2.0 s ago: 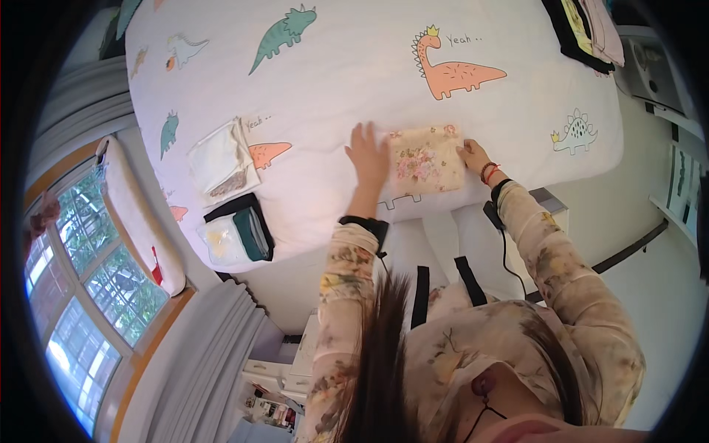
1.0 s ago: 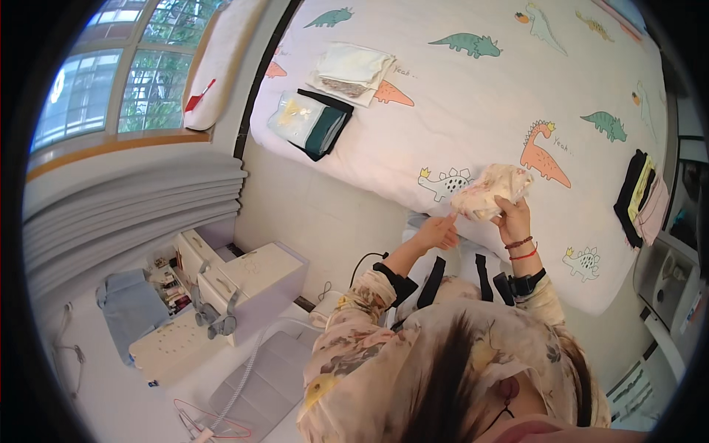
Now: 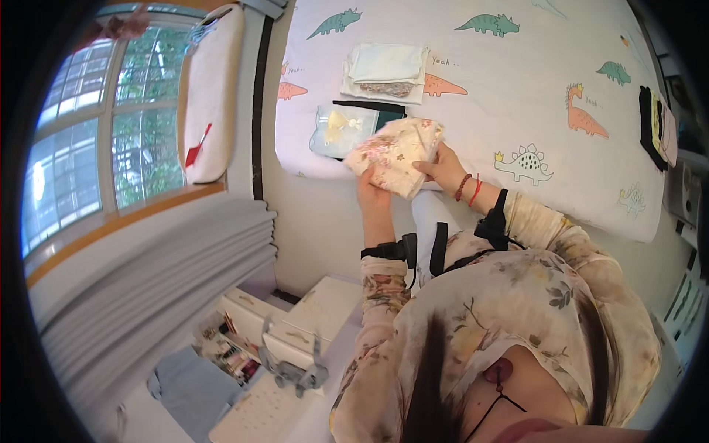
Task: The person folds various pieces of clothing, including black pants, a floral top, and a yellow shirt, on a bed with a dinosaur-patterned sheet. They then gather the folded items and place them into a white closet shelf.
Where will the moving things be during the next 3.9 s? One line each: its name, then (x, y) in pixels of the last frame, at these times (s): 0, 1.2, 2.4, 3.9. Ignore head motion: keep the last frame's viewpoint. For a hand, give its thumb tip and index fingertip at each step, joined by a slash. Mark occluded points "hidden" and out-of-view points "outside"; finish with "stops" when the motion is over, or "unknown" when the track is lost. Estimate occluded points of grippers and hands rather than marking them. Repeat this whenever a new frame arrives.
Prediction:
folded cream floral garment: (397, 155) (365, 137) (360, 133) (505, 111)
left hand: (371, 165)/(370, 150) (349, 166)/(343, 167) (379, 165)/(384, 164) (484, 146)/(471, 140)
right hand: (415, 162)/(419, 145) (390, 150)/(404, 155) (395, 130)/(398, 122) (514, 150)/(519, 151)

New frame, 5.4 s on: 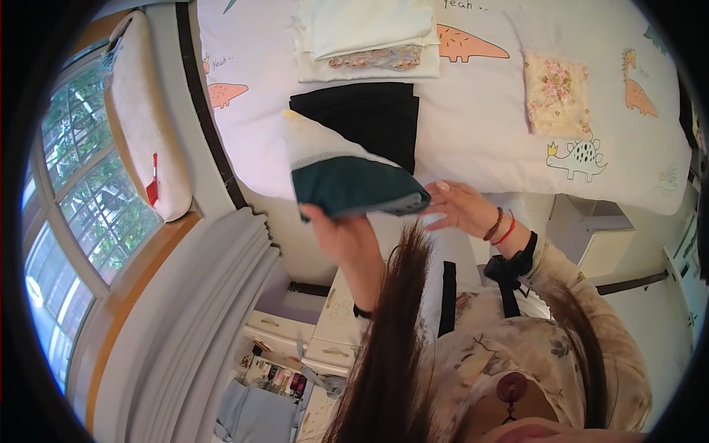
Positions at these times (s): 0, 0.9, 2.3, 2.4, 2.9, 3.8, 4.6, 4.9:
folded pale garment with dark green band: (343, 172) (653, 92) (561, 69) stops
folded black garment: (366, 120) (366, 120) (366, 120) (366, 120) (366, 120) (346, 133) (502, 118) (500, 114)
left hand: (300, 211)/(315, 175) (616, 132)/(613, 70) (521, 124)/(515, 126) (507, 127)/(500, 126) (329, 139)/(313, 128) (311, 136)/(303, 126) (485, 73)/(467, 57) (460, 102)/(439, 106)

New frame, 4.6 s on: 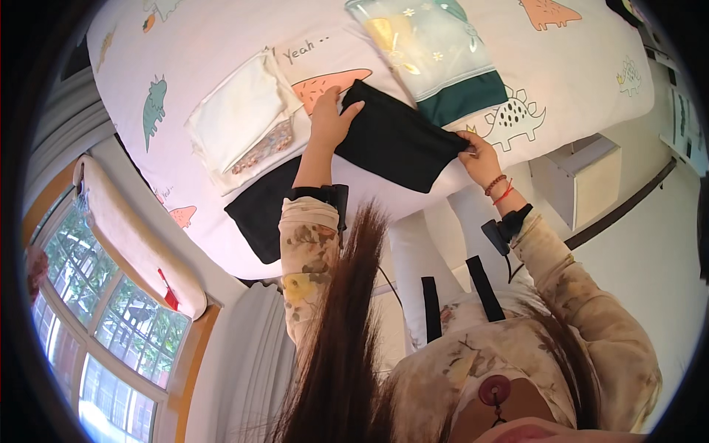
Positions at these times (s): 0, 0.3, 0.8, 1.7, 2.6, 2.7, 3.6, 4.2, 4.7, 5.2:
folded black garment: (397, 137) (395, 133) (402, 142) (439, 51) (435, 56) stops
folded black garment: (261, 216) (261, 216) (261, 216) (261, 216) (261, 216) (261, 216) (261, 216) (262, 220) (267, 208) (322, 173)
left hand: (362, 102)/(340, 95) (360, 137)/(349, 148) (352, 153)/(362, 144) (434, 77)/(416, 60) (420, 114)/(396, 107) (416, 122)/(391, 115) (294, 239)/(294, 241) (281, 235)/(279, 229) (275, 233)/(263, 225) (329, 210)/(328, 191)
right hand: (461, 157)/(456, 137) (431, 175)/(427, 148) (431, 167)/(398, 126) (478, 68)/(459, 52) (466, 106)/(450, 81) (460, 113)/(443, 88) (339, 184)/(333, 160) (299, 235)/(282, 199) (282, 190)/(282, 192) (366, 135)/(349, 140)

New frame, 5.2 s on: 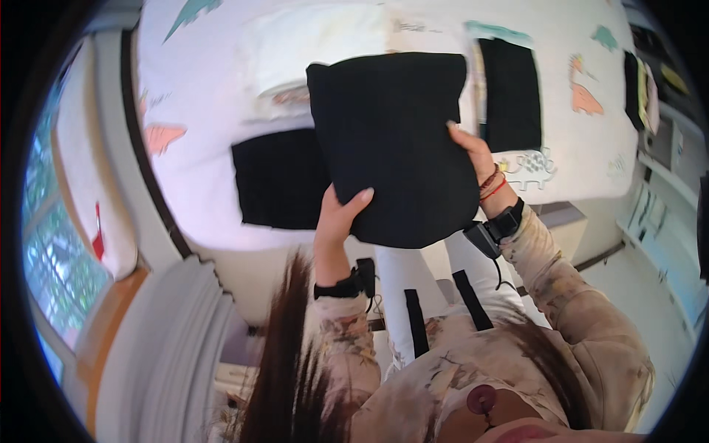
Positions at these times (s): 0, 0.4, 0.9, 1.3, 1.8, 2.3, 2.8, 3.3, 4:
folded black garment: (393, 146) (519, 124) (499, 88) (508, 89) (508, 89) (508, 89) (508, 89) (508, 89) hidden
folded black garment: (279, 179) (279, 179) (279, 179) (279, 179) (279, 179) (279, 179) (290, 171) (438, 172) (482, 95)
left hand: (364, 191)/(361, 171) (489, 172)/(485, 150) (469, 121)/(463, 117) (470, 134)/(459, 129) (364, 196)/(353, 196) (292, 217)/(293, 220) (280, 210)/(274, 202) (421, 177)/(417, 160) (483, 99)/(460, 74)
right hand: (451, 131)/(425, 128) (554, 145)/(539, 120) (520, 105)/(513, 88) (520, 108)/(533, 81) (483, 118)/(486, 92) (334, 218)/(313, 188) (311, 202)/(296, 174) (491, 193)/(463, 160) (534, 120)/(522, 99)

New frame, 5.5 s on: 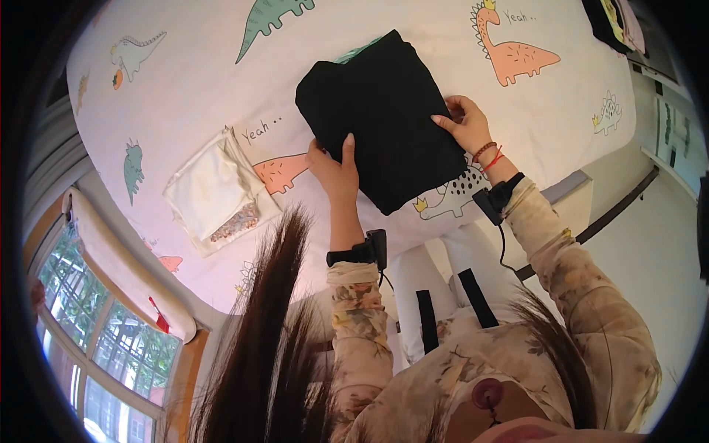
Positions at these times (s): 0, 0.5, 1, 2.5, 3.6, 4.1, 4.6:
folded pale garment with dark green band: (354, 53) (430, 203) (475, 339) (609, 296) hidden (597, 167) (597, 167)
folded black garment: (382, 122) (401, 157) (488, 280) (632, 229) (564, 101) (588, 114) (588, 114)
left hand: (353, 137)/(326, 134) (366, 179)/(374, 172) (443, 296)/(450, 279) (618, 232)/(610, 220) (568, 135)/(549, 116) (585, 176)/(572, 158) (656, 358)/(667, 360)
right hand: (435, 121)/(444, 105) (450, 169)/(431, 160) (532, 306)/(512, 286) (658, 264)/(645, 240) (587, 124)/(576, 109) (637, 116)/(634, 104) unknown

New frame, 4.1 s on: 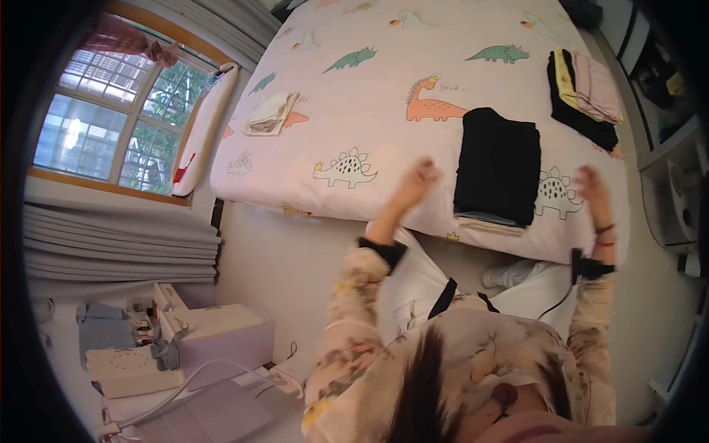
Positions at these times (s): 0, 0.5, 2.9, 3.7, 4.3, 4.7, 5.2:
folded pink garment: (597, 86) (597, 86) (597, 86) (599, 90) (578, 126) (504, 204) (511, 151)

